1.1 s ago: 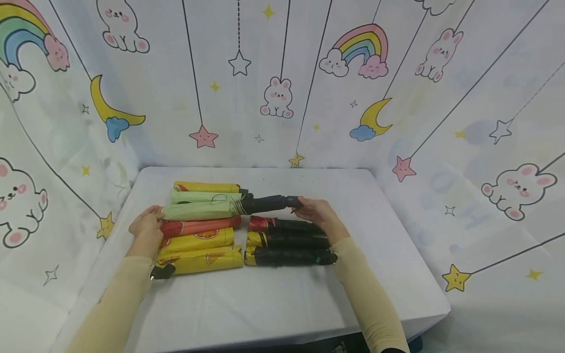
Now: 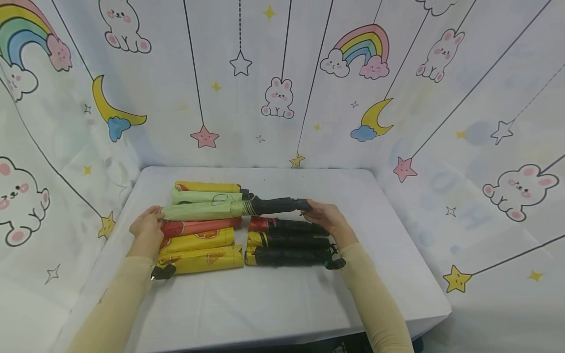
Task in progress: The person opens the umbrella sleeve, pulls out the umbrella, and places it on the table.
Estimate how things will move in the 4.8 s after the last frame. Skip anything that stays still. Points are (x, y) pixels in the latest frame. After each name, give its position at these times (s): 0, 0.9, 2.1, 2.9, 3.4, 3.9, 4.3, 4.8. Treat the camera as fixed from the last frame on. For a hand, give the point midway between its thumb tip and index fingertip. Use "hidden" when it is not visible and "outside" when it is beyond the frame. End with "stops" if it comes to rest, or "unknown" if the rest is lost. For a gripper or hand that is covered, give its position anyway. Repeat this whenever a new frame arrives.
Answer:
black and green folded umbrella: (271, 206) (282, 208) (291, 209) stops
right hand: (308, 203) (319, 205) (330, 209) (331, 212) (331, 215) (332, 217) (333, 216) (325, 204)

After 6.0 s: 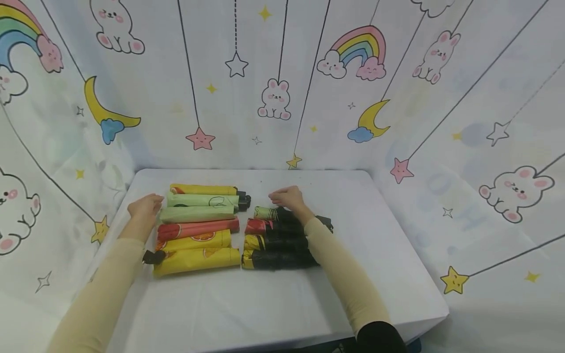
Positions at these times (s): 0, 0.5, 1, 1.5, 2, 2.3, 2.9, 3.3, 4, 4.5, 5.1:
right hand: (272, 196) (258, 195) (250, 201) (245, 204) (245, 204) (246, 201) (245, 196) (244, 194) stops

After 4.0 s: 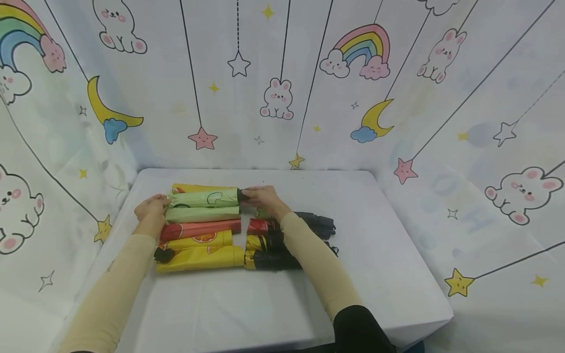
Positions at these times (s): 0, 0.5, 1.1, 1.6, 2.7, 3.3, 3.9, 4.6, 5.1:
right hand: (245, 191) (244, 189) (246, 190) (250, 189) (256, 188) (259, 188) (263, 189) (268, 189) (271, 189)

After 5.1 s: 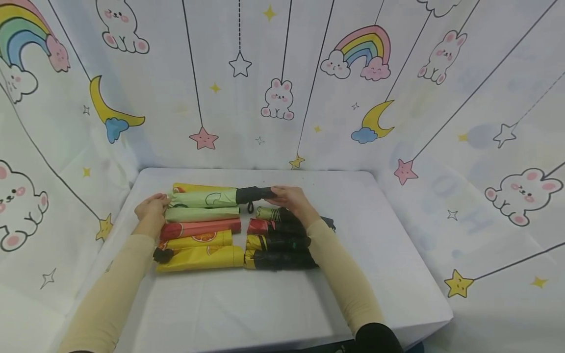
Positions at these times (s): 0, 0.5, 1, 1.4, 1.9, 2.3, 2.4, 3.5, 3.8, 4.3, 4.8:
black and green folded umbrella: (252, 194) (252, 195) (252, 195) (252, 196) (254, 196) (257, 197) (257, 197) (263, 196) (264, 196) (268, 198) (273, 198)
right hand: (272, 189) (277, 190) (279, 190) (281, 190) (287, 192) (291, 192) (291, 192) (299, 193) (300, 193) (304, 194) (309, 195)

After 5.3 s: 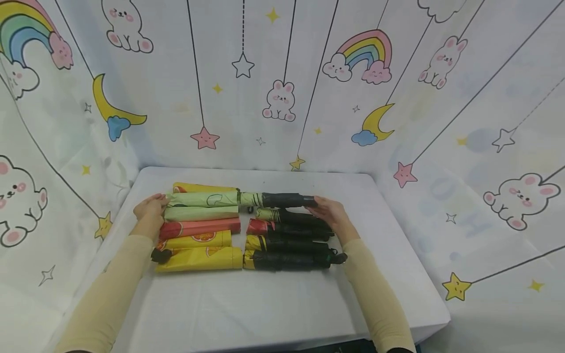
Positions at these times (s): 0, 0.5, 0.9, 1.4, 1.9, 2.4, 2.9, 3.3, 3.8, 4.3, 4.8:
black and green folded umbrella: (278, 200) (283, 201) (287, 201) (291, 203) stops
left hand: (165, 196) (164, 197) (165, 196) (165, 197) (164, 197) (165, 197) (165, 197) (166, 195) (164, 187) (166, 182) (170, 182)
right hand: (315, 199) (319, 199) (325, 201) (327, 202) (328, 203) (327, 207) (326, 208) (319, 202) (302, 193) (276, 188) (256, 193)

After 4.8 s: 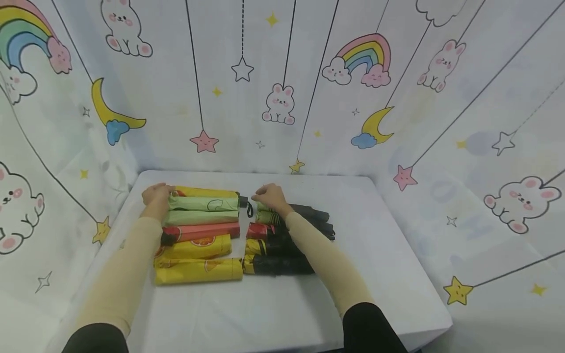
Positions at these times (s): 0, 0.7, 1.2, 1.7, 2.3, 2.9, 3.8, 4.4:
right hand: (256, 196) (247, 200) (245, 202) (242, 193) (240, 186) (239, 186) (244, 186) (249, 185)

